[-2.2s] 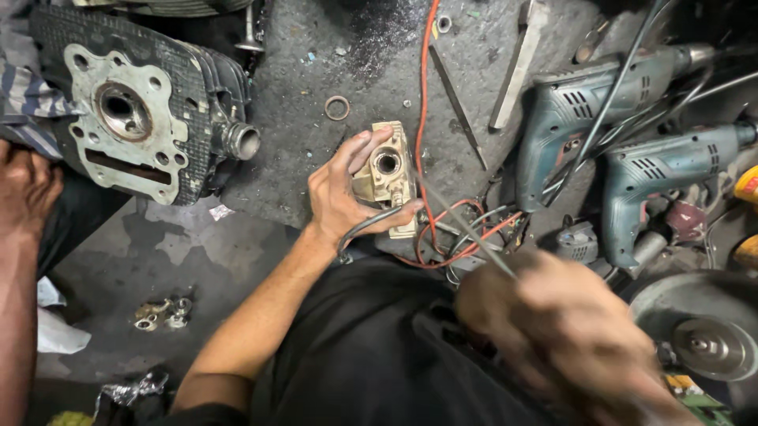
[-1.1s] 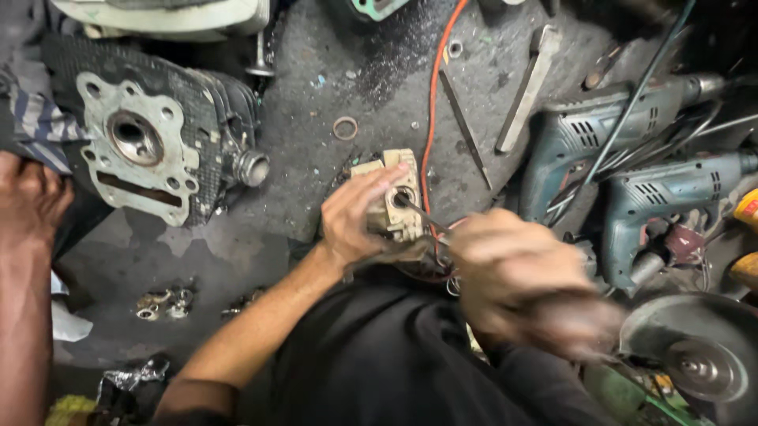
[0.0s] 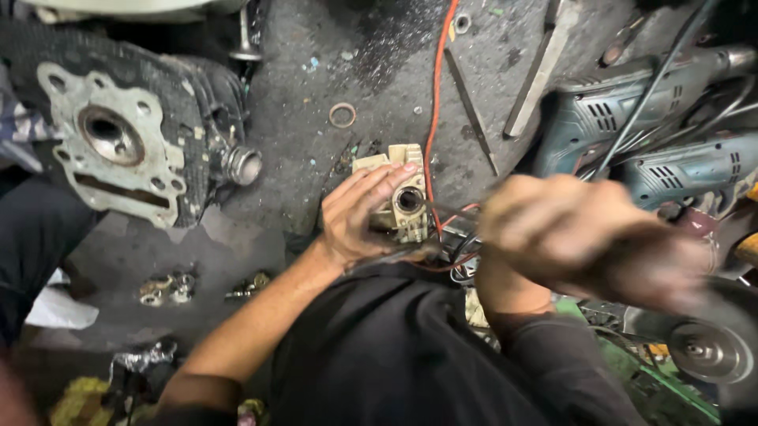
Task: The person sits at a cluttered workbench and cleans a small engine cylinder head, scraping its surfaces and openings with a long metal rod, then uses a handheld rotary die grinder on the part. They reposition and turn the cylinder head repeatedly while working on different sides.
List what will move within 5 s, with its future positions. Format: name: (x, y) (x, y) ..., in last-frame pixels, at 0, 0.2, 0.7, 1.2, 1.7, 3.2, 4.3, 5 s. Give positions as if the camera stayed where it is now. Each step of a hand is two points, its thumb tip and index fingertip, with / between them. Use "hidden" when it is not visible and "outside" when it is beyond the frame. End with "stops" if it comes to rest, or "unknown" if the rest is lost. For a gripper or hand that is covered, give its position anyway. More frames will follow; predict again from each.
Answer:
small beige finned cylinder head: (398, 195) (398, 197) (382, 213) (355, 196) (372, 198) (374, 203) (383, 209) (364, 206)
long metal rod with dark green handle: (468, 218) (518, 239) (435, 275) (397, 270) (373, 256) (472, 289) (397, 262) (425, 278)
left hand: (438, 244)/(392, 174) (439, 244)/(386, 181) (372, 246)/(374, 192) (360, 204)/(321, 152) (388, 217)/(343, 179) (386, 221)/(346, 195) (393, 228)/(355, 203) (363, 192)/(328, 118)
right hand: (727, 348)/(641, 304) (747, 371)/(649, 322) (590, 416)/(538, 360) outside/(543, 422) outside/(453, 406) outside (526, 396)/(515, 375) (521, 384)/(498, 345)

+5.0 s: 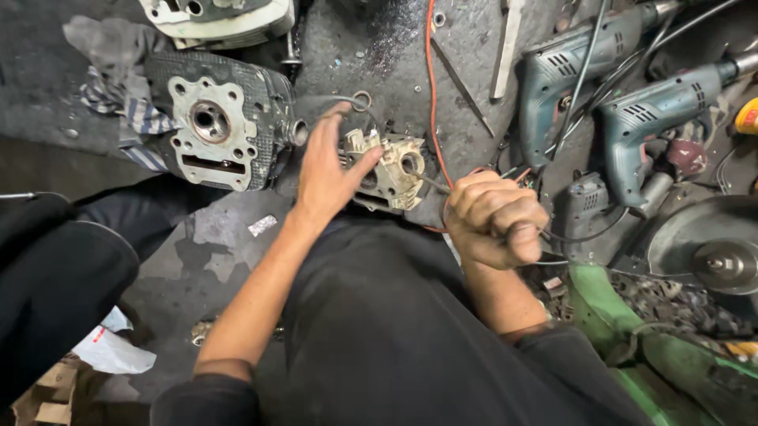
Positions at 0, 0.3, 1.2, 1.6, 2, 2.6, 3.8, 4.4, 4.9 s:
small beige finned cylinder head: (386, 172) (394, 172) (390, 163) (382, 158) (373, 162) (382, 162) (419, 216) (420, 211) (420, 200)
long metal rod with dark green handle: (436, 185) (422, 196) (441, 236) (448, 220) (440, 220) (400, 189) (464, 254) (478, 258) (466, 262)
left hand: (383, 160)/(351, 105) (413, 213)/(396, 138) (404, 175)/(381, 132) (395, 169)/(371, 125) (383, 174)/(360, 129) (388, 176)/(377, 132) (417, 233)/(418, 179) (426, 231)/(426, 179) (423, 218)/(419, 171)
right hand: (519, 239)/(504, 236) (476, 246)/(465, 245) (515, 360)/(504, 333) (542, 325)/(531, 286) (532, 324)/(526, 277) (455, 266)/(449, 253) outside/(629, 414) outside/(640, 422) outside/(605, 410)

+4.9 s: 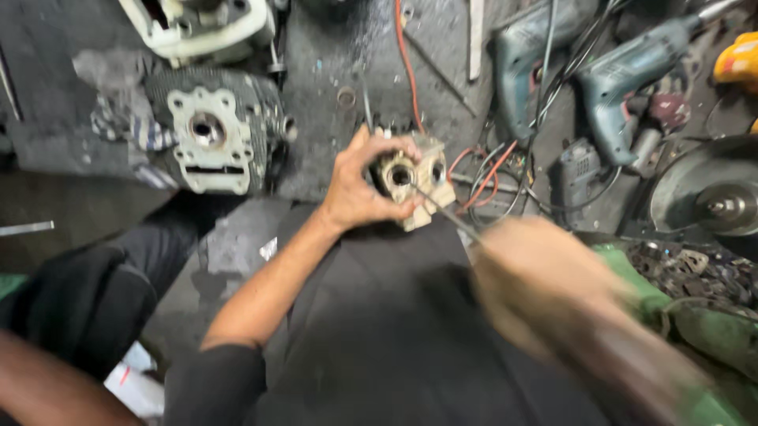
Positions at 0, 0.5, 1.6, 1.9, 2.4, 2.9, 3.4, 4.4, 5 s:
small beige finned cylinder head: (411, 179) (408, 177) (404, 141) (401, 143) (410, 152) (393, 120) (404, 119) (416, 137) (414, 148)
long metal rod with dark green handle: (457, 221) (503, 242) (484, 201) (487, 207) (436, 179) (525, 168) (499, 170) (503, 174) (527, 227)
left hand: (417, 196)/(406, 150) (418, 197)/(410, 151) (423, 159)/(394, 120) (420, 156)/(391, 119) (424, 172)/(408, 128) (420, 137)/(393, 102) (409, 154)/(401, 83) (401, 168)/(425, 90) (410, 167)/(402, 106)
right hand: (661, 393)/(606, 337) (690, 393)/(637, 343) (603, 351)/(605, 350) (623, 375)/(661, 365) (603, 321)/(593, 305) (680, 310)/(644, 258) (684, 261)/(637, 225) (691, 245)/(642, 211) (674, 385)/(664, 347)

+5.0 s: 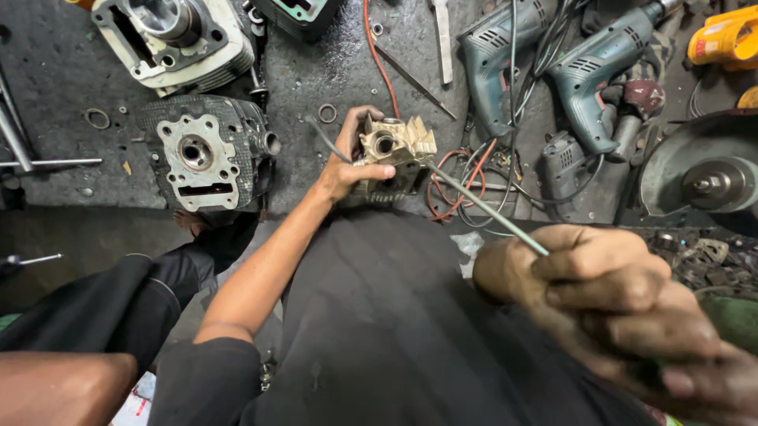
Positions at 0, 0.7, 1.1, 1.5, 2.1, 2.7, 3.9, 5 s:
small beige finned cylinder head: (396, 154) (400, 160) (405, 161) (409, 171) (407, 150) (402, 143) (393, 125) (378, 124)
long metal rod with dark green handle: (500, 218) (502, 222) (460, 190) (509, 241) (511, 227) (476, 210) (478, 206) (492, 174)
left hand: (393, 173)/(380, 116) (402, 187)/(379, 121) (402, 196)/(385, 124) (403, 211)/(396, 137) (416, 189)/(379, 122) (413, 186)/(378, 120) (412, 170)/(362, 109) (394, 161)/(349, 103)
right hand: (655, 361)/(636, 322) (688, 376)/(685, 333) (674, 361)/(672, 321) (665, 384)/(667, 349) (674, 370)/(679, 333) (645, 349)/(647, 311) (629, 348)/(643, 321) (659, 293)/(626, 220)

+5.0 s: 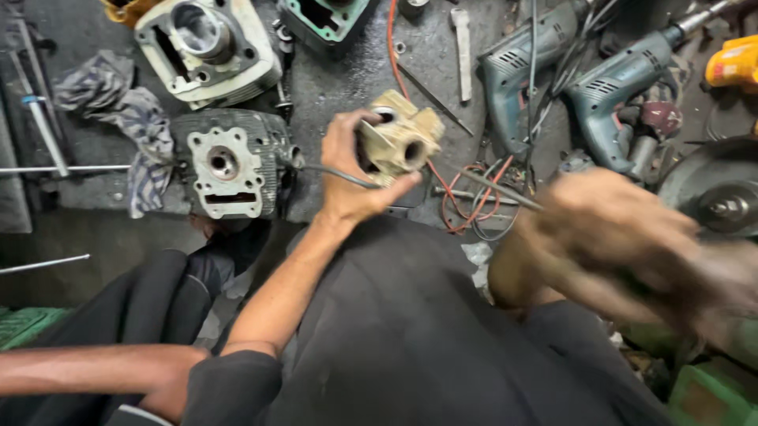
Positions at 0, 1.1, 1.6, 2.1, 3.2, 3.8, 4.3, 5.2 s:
small beige finned cylinder head: (399, 140) (338, 118) (342, 122) (342, 123) (342, 123) (356, 131) (354, 124) (353, 131)
thin dark metal file: (435, 101) (435, 101) (435, 101) (435, 101) (435, 101) (435, 101) (424, 97) (428, 60)
left hand: (413, 175)/(372, 120) (337, 110)/(277, 88) (341, 131)/(275, 98) (319, 143)/(303, 120) (281, 185)/(283, 177) (375, 115)/(376, 89) (368, 66)/(358, 61) (366, 83)/(366, 58)
right hand: (675, 318)/(643, 245) outside unknown

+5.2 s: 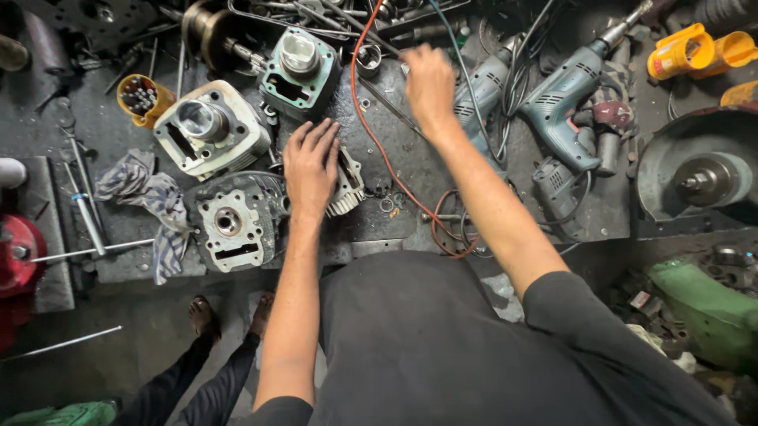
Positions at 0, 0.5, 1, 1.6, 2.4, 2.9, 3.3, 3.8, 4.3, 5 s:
small beige finned cylinder head: (338, 180) (340, 181) (338, 180) (335, 179) (347, 161) (362, 162) (358, 162) (356, 164) (368, 165) (366, 167)
short cylindrical metal grinding tool: hidden hidden (463, 146) (399, 180) (391, 180) (389, 179) (389, 174) (390, 184) (387, 186) (423, 147)
left hand: (339, 138)/(336, 118) (340, 140)/(337, 121) (330, 150)/(328, 121) (337, 129)/(334, 114) (317, 142)/(294, 117) (340, 137)/(346, 118) (340, 130)/(339, 114) (346, 129)/(339, 125) (344, 148)/(331, 141) (341, 138)/(332, 122)
right hand: (404, 62)/(393, 47) (407, 31)/(405, 14) (470, 107)/(462, 102) (399, 192)/(398, 171) (382, 188)/(382, 170) (379, 184)/(373, 168) (378, 181)/(373, 166) (377, 190)/(375, 174) (386, 193)/(386, 175) (406, 155)/(409, 133)

